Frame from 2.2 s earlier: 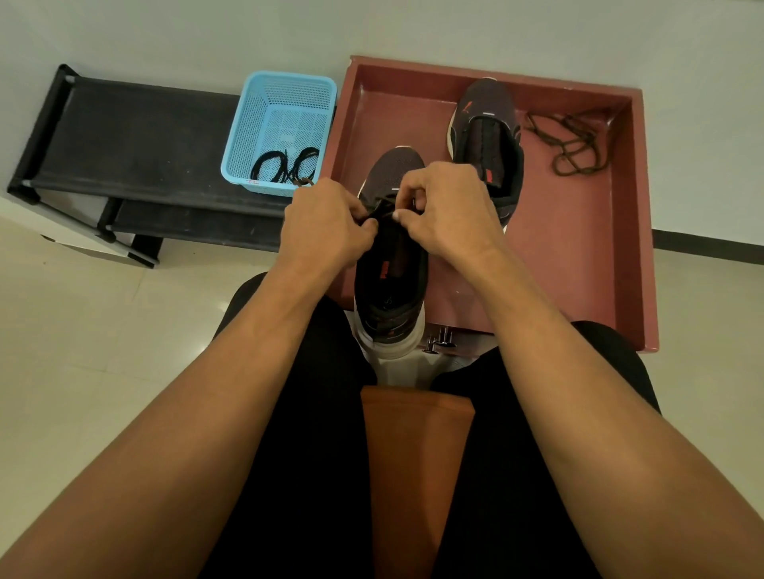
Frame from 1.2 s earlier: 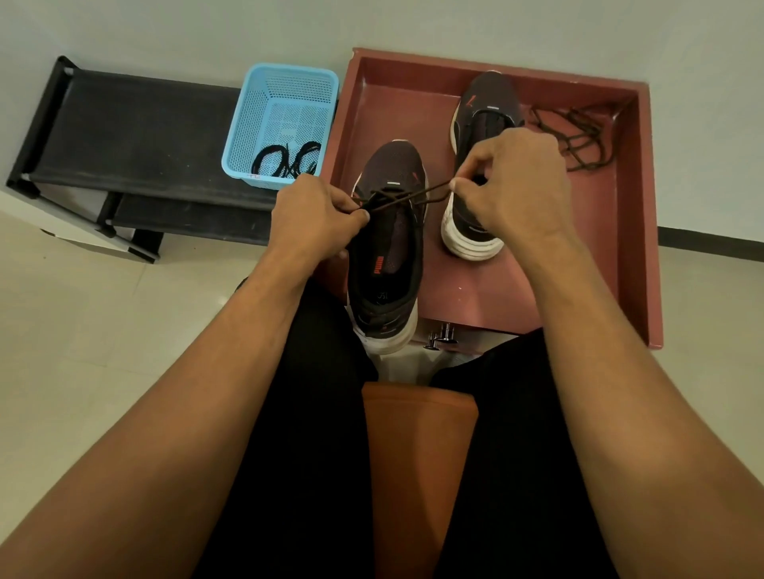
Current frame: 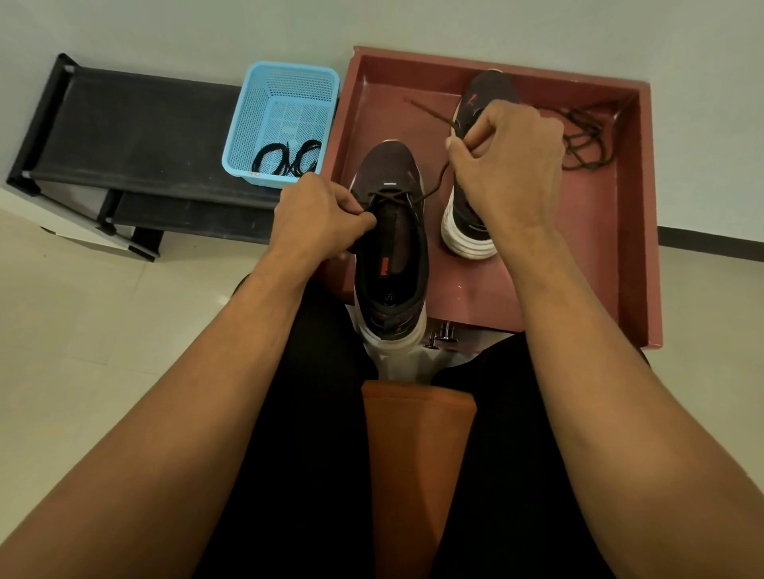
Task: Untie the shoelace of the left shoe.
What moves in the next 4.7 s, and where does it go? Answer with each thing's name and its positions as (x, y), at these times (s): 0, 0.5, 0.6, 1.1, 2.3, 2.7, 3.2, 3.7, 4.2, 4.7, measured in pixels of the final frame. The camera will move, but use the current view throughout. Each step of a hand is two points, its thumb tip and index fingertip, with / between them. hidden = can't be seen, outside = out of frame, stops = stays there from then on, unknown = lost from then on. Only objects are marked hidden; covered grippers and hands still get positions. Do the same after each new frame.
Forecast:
brown shoelace: (434, 187) (398, 199) (400, 201) (395, 198) (401, 201) (375, 194) (400, 200) (398, 193) (405, 197) (390, 189)
left hand: (371, 214)/(365, 220) (397, 205)/(403, 190) (397, 203)/(402, 189) (372, 187)/(375, 186) (401, 206)/(399, 189) (341, 179)/(342, 178) (401, 203)/(394, 197) (391, 203)/(390, 185) (403, 200)/(402, 187) (377, 191)/(378, 186)
right hand: (452, 134)/(469, 146) (403, 202)/(423, 199) (399, 214)/(426, 206) (403, 204)/(418, 204) (411, 203)/(414, 206) (412, 205)/(415, 206) (409, 202)/(411, 207) (415, 199)/(418, 204) stops

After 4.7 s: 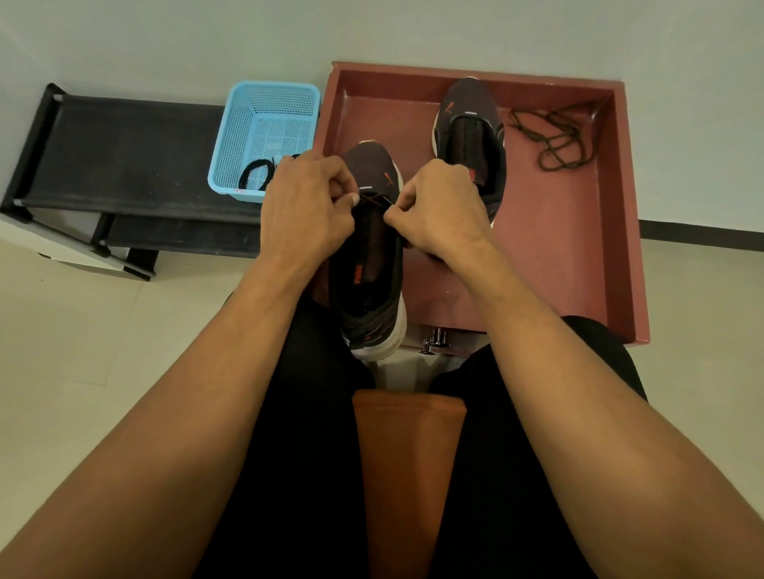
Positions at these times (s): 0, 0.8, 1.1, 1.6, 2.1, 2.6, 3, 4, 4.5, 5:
dark sneaker with white sole: (368, 254) (372, 266) (373, 269) (374, 266) (381, 269) (380, 272) (380, 262) (381, 259) (375, 260) (378, 265)
brown shoelace: (371, 199) (376, 210) (379, 221) (376, 216) (352, 218) (366, 226) (384, 213) (361, 213) (377, 210) (355, 213)
left hand: (359, 202)/(358, 198) (358, 213)/(366, 209) (362, 224)/(369, 219) (366, 218)/(365, 215) (338, 183)/(327, 186) (372, 230)/(353, 237) (352, 226)/(349, 229) (354, 218)/(352, 223) stops
right hand: (397, 209)/(396, 213) (378, 216)/(392, 215) (382, 222)/(394, 220) (387, 220)/(398, 217) (404, 231)/(414, 223) (367, 228)/(370, 215) (420, 203)/(418, 203) (367, 213)/(370, 199) (415, 205)/(420, 201) (359, 216)/(361, 207)

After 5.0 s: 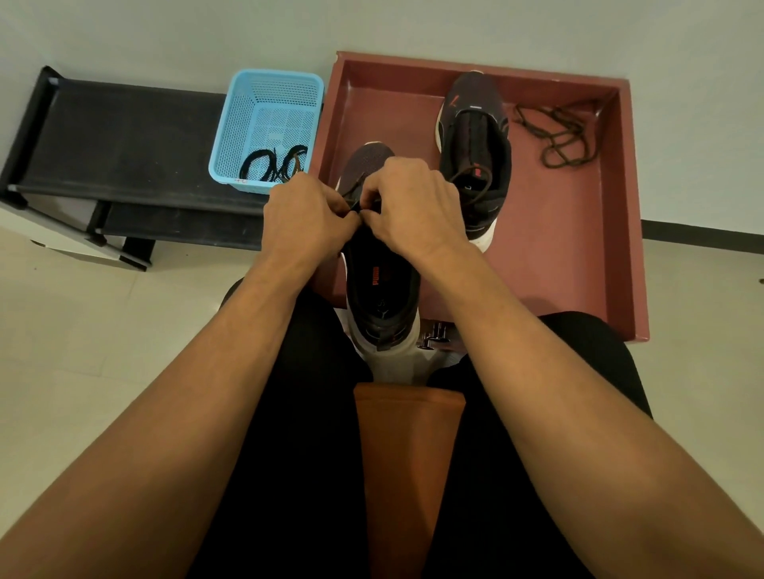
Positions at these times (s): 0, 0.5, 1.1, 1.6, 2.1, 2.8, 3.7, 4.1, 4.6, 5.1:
brown shoelace: (359, 205) (399, 199) (395, 202) (461, 185) (422, 193) (392, 196) (393, 196) (366, 189) (361, 189) (386, 194)
left hand: (355, 212)/(352, 214) (351, 211)/(349, 210) (354, 212)/(351, 213) (358, 212)/(355, 213) (356, 211)/(351, 211) (383, 197)/(385, 185) (387, 198)/(388, 185) (334, 174)/(340, 168) (333, 175)/(332, 172) (375, 189)/(386, 179)
right hand: (364, 208)/(365, 199) (431, 191)/(422, 180) (431, 200)/(431, 199) (367, 209)/(366, 200) (429, 163)/(432, 162) (395, 202)/(405, 193) (399, 203)/(408, 198) (405, 204)/(404, 198) (405, 204)/(404, 201) (404, 203)/(407, 196)

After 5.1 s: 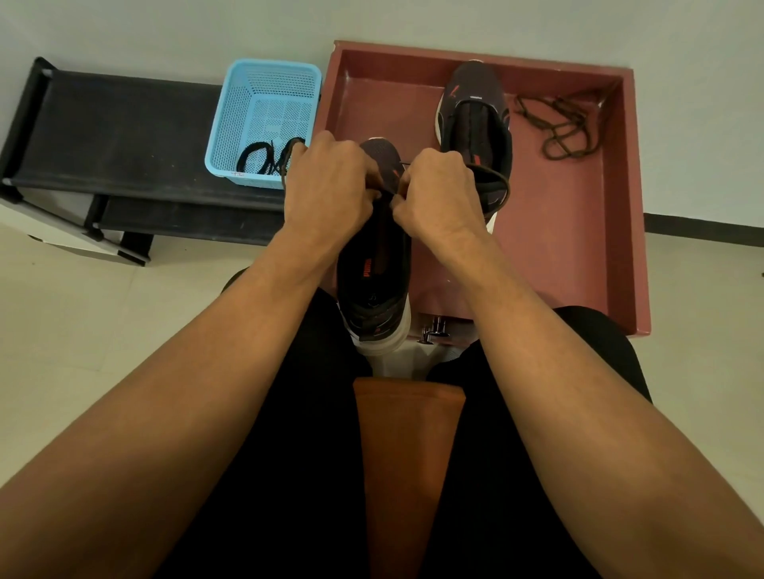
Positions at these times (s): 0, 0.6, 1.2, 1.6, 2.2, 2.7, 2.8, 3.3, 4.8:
brown shoelace: (384, 186) (369, 181) (364, 182) (378, 181) (338, 178) (386, 187) (385, 187) (332, 175) (327, 166)
left hand: (374, 182)/(385, 171) (347, 177)/(357, 162) (345, 175)/(347, 173) (369, 187)/(383, 173) (312, 172)/(318, 171) (385, 194)/(390, 179) (377, 190)/(385, 180) (315, 167)/(313, 161) (326, 158)/(319, 154)

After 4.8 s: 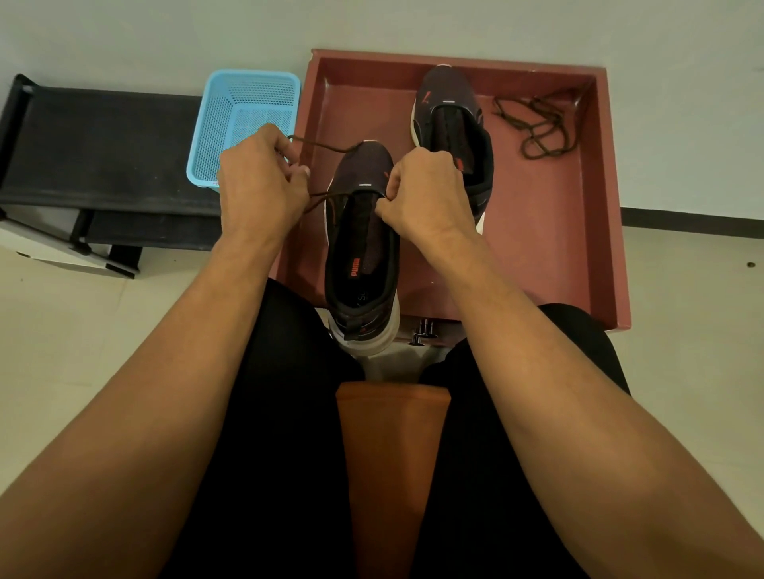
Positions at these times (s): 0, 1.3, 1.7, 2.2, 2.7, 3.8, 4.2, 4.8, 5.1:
brown shoelace: (306, 173) (364, 150) (334, 169) (341, 176) (344, 181) (350, 161) (366, 144) (387, 152) (354, 157)
left hand: (304, 164)/(297, 161) (338, 206)/(337, 200) (343, 205)/(335, 207) (346, 202)/(336, 206) (344, 204)/(338, 203) (337, 207)/(334, 204) (338, 205)/(336, 203) (335, 208)/(334, 202) (346, 203)/(336, 202)
right hand: (384, 203)/(391, 194) (395, 155)/(395, 155) (355, 195)/(345, 178) (363, 185)/(368, 182) (373, 192)/(371, 185) (374, 187)/(378, 182) (380, 179)/(375, 166) (416, 180)/(419, 172) (355, 194)/(356, 181)

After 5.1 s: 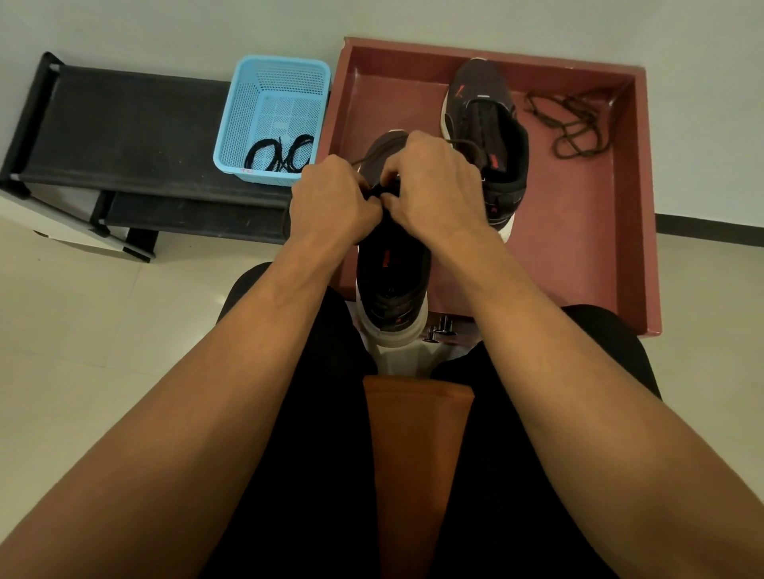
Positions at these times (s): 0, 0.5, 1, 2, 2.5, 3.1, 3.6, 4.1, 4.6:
brown shoelace: (388, 149) (423, 137) (429, 141) (411, 141) (437, 139) (410, 148) (339, 171) (338, 140) (396, 107)
left hand: (376, 195)/(364, 195) (376, 194)/(367, 194) (373, 193)/(371, 189) (373, 191)/(371, 192) (374, 191)/(369, 192) (376, 161)/(364, 168) (313, 187)/(307, 176) (311, 145)/(310, 137) (419, 14)/(412, 2)
right hand: (386, 187)/(388, 174) (393, 183)/(395, 181) (427, 187)/(438, 169) (404, 180)/(408, 172) (394, 190)/(397, 181) (421, 144)/(425, 147) (366, 163)/(368, 165) (362, 155)/(364, 150) (382, 148)/(374, 108)

